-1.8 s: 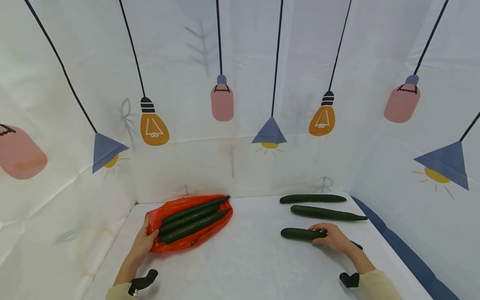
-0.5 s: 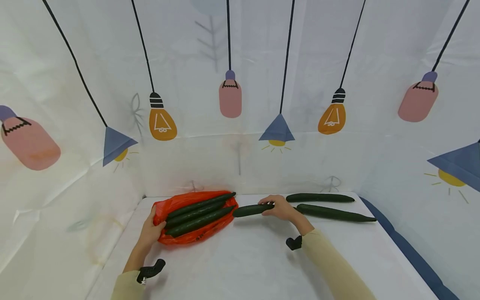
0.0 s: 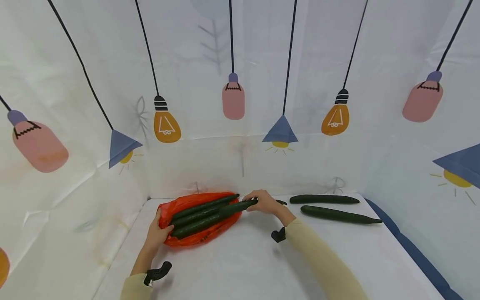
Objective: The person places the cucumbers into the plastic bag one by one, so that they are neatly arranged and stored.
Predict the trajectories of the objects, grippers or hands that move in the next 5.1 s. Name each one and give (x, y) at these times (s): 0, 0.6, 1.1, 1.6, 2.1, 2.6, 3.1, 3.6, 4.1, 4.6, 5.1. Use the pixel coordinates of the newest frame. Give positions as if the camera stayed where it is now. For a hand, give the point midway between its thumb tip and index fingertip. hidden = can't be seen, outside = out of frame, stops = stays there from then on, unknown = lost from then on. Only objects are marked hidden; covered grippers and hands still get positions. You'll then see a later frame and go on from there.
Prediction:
dark green cucumber: (251, 203) (228, 204) (208, 208) (202, 208) stops
right hand: (245, 207) (222, 206) (203, 210) (195, 211) (191, 211) (190, 212) (189, 213) (189, 213) (195, 207) (226, 201) (261, 200)

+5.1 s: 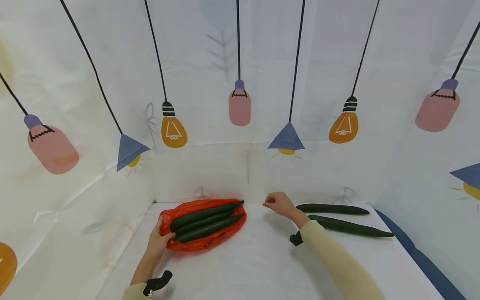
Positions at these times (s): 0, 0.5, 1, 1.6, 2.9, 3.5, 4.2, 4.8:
dark green cucumber: (349, 227) (349, 227) (349, 227) (349, 226) (343, 231) (320, 225) (282, 219) (248, 218)
right hand: (266, 207) (297, 210) (323, 216) (337, 223) (329, 229) (305, 223) (268, 223) (235, 223)

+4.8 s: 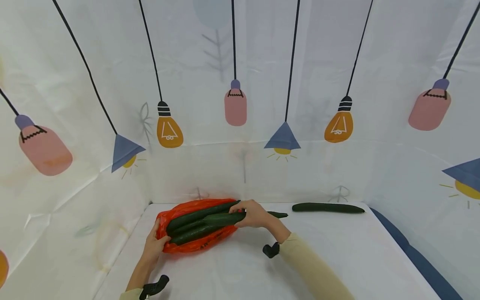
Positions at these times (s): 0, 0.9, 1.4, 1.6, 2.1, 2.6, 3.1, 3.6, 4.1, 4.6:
dark green cucumber: (245, 217) (216, 220) (209, 221) (206, 221) stops
right hand: (232, 223) (204, 228) (196, 228) (194, 228) (190, 229) (190, 229) (189, 229) (189, 228) (202, 223) (229, 214)

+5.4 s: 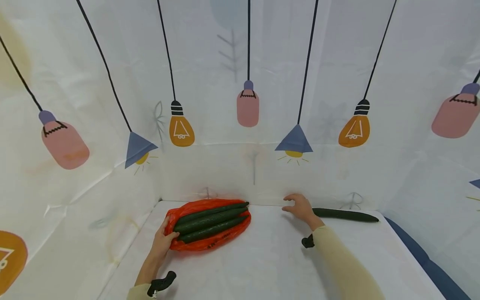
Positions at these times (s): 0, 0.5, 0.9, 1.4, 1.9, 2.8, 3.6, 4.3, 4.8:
dark green cucumber: (341, 214) (341, 214) (340, 214) (340, 213) (340, 214) (334, 223) (317, 220) (286, 207) (262, 200)
right hand: (285, 207) (308, 210) (321, 212) (335, 216) (335, 218) (327, 223) (312, 222) (282, 211) (254, 205)

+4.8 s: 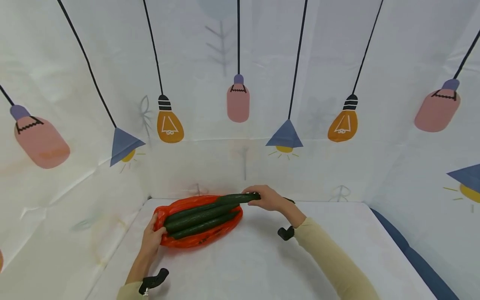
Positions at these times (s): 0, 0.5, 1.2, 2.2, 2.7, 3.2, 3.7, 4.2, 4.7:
dark green cucumber: (254, 197) (231, 198) (213, 202) (201, 207) stops
right hand: (246, 202) (223, 202) (203, 204) (191, 211) (192, 213) (191, 212) (190, 212) (196, 204) (236, 193)

